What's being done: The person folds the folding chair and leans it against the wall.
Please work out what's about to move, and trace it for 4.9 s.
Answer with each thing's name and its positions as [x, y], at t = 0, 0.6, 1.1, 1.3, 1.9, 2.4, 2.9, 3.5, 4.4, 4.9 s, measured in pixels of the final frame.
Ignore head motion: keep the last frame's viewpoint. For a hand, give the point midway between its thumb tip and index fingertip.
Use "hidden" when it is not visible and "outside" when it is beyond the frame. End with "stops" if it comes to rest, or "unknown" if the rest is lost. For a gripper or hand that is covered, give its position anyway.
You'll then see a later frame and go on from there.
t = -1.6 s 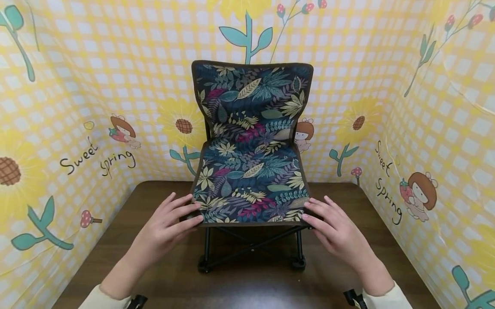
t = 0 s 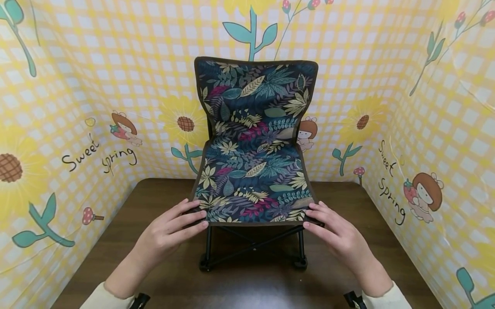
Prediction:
left hand: [194, 224] [195, 222] [196, 217] [197, 217] [200, 212] [204, 208] [208, 204] [211, 199] [216, 190] [220, 187]
right hand: [302, 224] [301, 224] [300, 219] [300, 217] [297, 214] [295, 210] [294, 202] [289, 197] [280, 190] [277, 186]

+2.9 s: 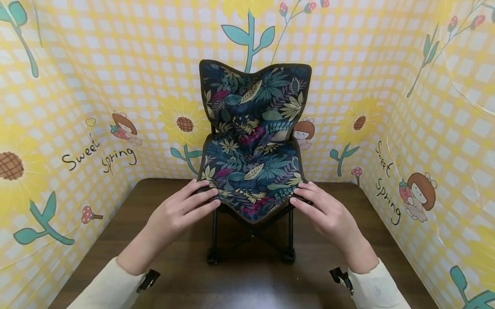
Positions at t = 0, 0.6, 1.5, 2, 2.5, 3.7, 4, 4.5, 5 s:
left hand: [206, 202] [208, 197] [213, 189] [217, 186] [222, 183] [231, 176] [234, 175] [236, 171] [238, 169]
right hand: [289, 201] [285, 196] [276, 189] [273, 185] [270, 182] [263, 174] [261, 172] [258, 169] [256, 166]

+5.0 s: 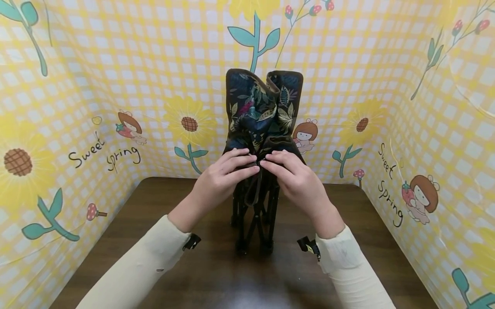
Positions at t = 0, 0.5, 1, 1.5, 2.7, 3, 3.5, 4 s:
left hand: [242, 169] [245, 167] [244, 167] [242, 168] [237, 171] [232, 171] [218, 173] [209, 179]
right hand: [260, 166] [257, 163] [259, 164] [264, 165] [269, 170] [275, 170] [286, 172] [294, 176]

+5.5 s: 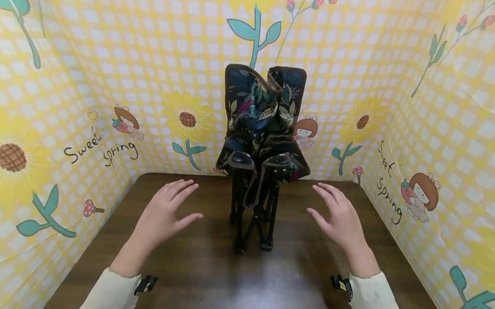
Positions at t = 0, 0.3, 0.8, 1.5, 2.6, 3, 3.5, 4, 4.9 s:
left hand: [194, 200] [190, 205] [190, 212] [202, 221] [228, 222] [231, 221] [233, 219] stops
right hand: [302, 197] [300, 201] [299, 209] [289, 217] [270, 217] [266, 217] stops

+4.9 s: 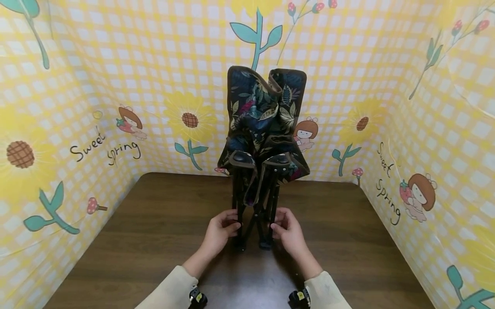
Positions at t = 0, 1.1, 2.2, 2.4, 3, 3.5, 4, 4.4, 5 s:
leaf-patterned folding chair: [260, 153] [256, 147] [256, 140] [256, 138] [255, 135] [255, 132] stops
left hand: [231, 216] [230, 208] [231, 200] [231, 198] [231, 193] [232, 189] [231, 187] stops
right hand: [263, 217] [260, 209] [260, 199] [260, 197] [259, 192] [259, 189] [258, 186] stops

